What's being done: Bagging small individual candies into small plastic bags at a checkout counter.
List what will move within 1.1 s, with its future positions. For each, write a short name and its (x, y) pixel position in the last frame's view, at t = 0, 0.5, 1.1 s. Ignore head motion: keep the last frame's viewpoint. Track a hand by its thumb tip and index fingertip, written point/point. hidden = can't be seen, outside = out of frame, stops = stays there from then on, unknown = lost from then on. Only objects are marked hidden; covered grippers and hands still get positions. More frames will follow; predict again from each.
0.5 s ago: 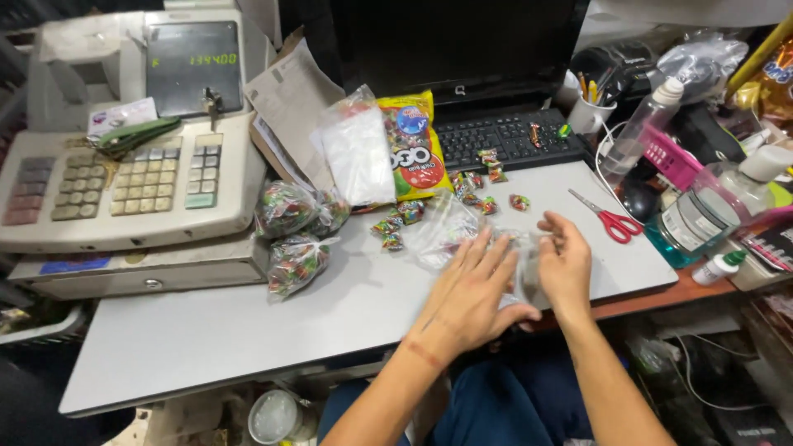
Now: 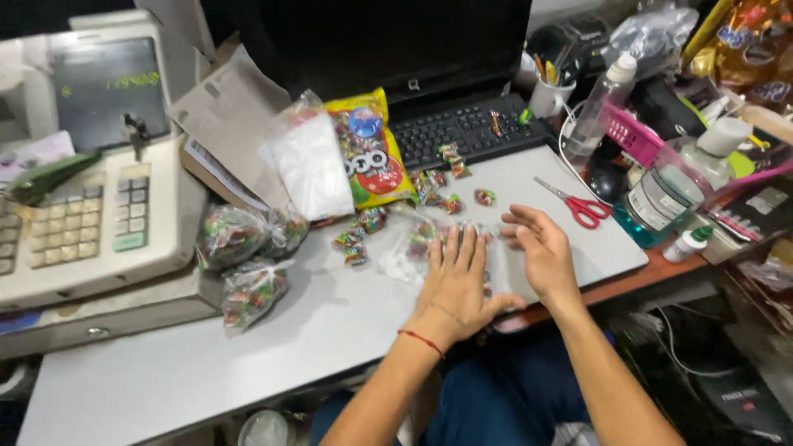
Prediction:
left hand: (523, 304)/(481, 240) (454, 335)/(417, 269) (438, 284)/(430, 220)
right hand: (521, 230)/(512, 208) (486, 241)/(484, 210) (470, 251)/(456, 217)

